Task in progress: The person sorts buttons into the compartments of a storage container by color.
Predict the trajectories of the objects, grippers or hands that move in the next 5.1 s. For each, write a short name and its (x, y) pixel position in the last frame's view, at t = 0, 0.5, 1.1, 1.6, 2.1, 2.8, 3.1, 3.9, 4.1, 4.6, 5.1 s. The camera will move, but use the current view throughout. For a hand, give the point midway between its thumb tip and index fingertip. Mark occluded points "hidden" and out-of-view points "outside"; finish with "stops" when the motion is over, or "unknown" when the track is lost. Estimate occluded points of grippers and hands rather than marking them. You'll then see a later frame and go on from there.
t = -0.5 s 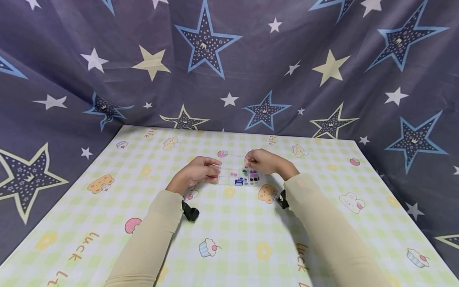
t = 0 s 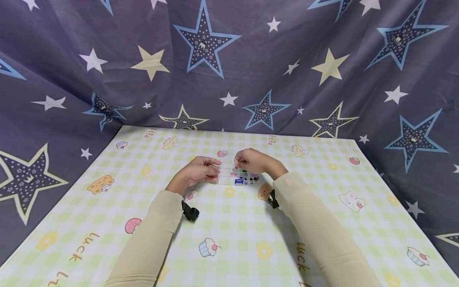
small red button: (295, 186) (295, 186) (295, 186) (295, 186) (295, 186) (291, 178) (285, 174) (260, 162) (256, 161) (244, 163) hidden
right hand: (231, 165) (238, 166) (269, 170) (286, 180) (289, 186) (285, 179) (279, 174) (255, 162) (251, 160) (239, 163) unknown

